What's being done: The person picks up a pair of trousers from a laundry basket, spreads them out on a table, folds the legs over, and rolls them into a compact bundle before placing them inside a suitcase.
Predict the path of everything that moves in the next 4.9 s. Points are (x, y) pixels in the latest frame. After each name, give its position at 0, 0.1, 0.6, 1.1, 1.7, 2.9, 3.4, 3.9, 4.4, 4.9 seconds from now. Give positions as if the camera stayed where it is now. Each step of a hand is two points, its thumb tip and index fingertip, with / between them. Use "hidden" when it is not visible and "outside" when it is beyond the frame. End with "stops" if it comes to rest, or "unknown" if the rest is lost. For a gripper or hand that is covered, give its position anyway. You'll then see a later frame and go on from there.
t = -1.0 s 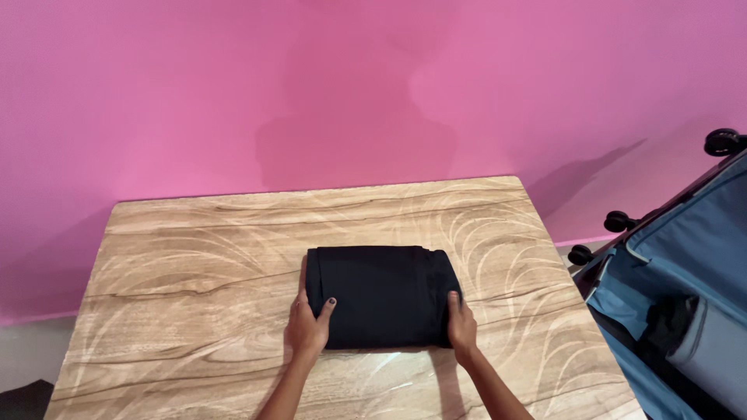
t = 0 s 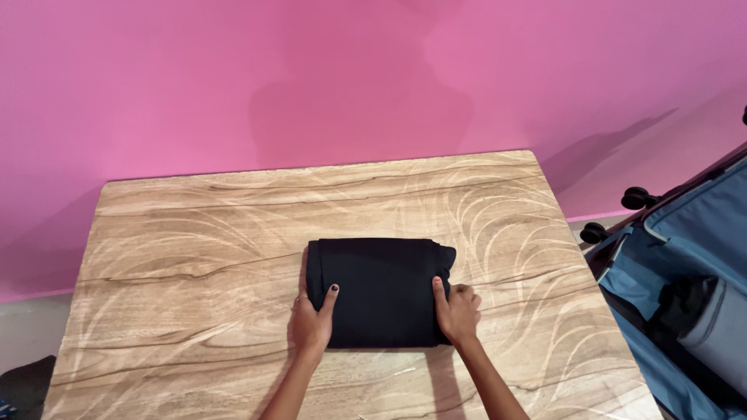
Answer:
folded black trousers: (378, 293) (375, 294) (373, 300) (381, 313) (420, 316) (483, 305) (486, 301) (515, 302) (624, 309) (704, 313)
left hand: (336, 286)/(308, 269) (335, 293)/(304, 290) (327, 291)/(300, 281) (347, 311)/(300, 278) (380, 293)/(345, 262) (433, 265)/(412, 252) (502, 288)/(485, 250) (492, 265)/(444, 238) (603, 264)/(570, 245) (681, 267)/(655, 248)
right hand: (433, 281)/(437, 289) (435, 283)/(448, 285) (411, 302)/(415, 302) (422, 314)/(460, 291) (461, 308)/(468, 289) (528, 293)/(528, 276) (517, 280)/(548, 259) (553, 284)/(585, 275) (682, 311)/(705, 313) outside

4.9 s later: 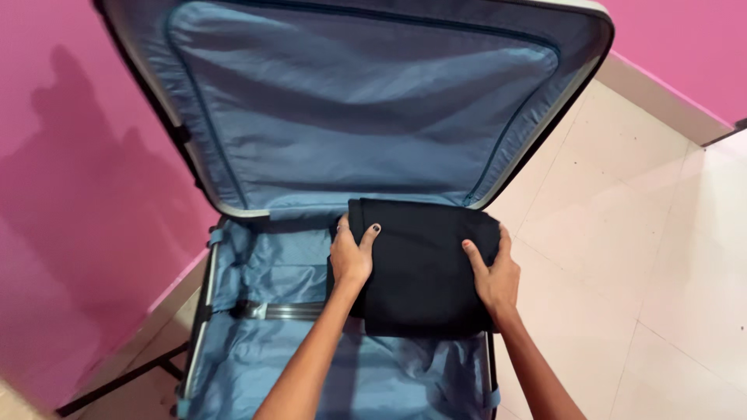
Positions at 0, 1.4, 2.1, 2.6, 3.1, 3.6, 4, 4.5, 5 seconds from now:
folded black trousers: (423, 267) (445, 232) (411, 270) (411, 279) (407, 289) (409, 279) (407, 283) (413, 283) (415, 281)
left hand: (376, 229)/(348, 214) (406, 213)/(377, 202) (355, 258)/(338, 253) (375, 265)/(365, 227) (408, 284)/(373, 239) (402, 277)/(360, 242) (395, 285)/(350, 252) (399, 280)/(391, 245) (400, 283)/(381, 246)
right hand: (466, 243)/(503, 226) (504, 200)/(528, 174) (459, 255)/(482, 231) (459, 263)/(477, 234) (445, 254)/(461, 242) (460, 252)/(471, 234) (471, 274)/(473, 258) (398, 285)/(400, 252) (425, 267)/(462, 237)

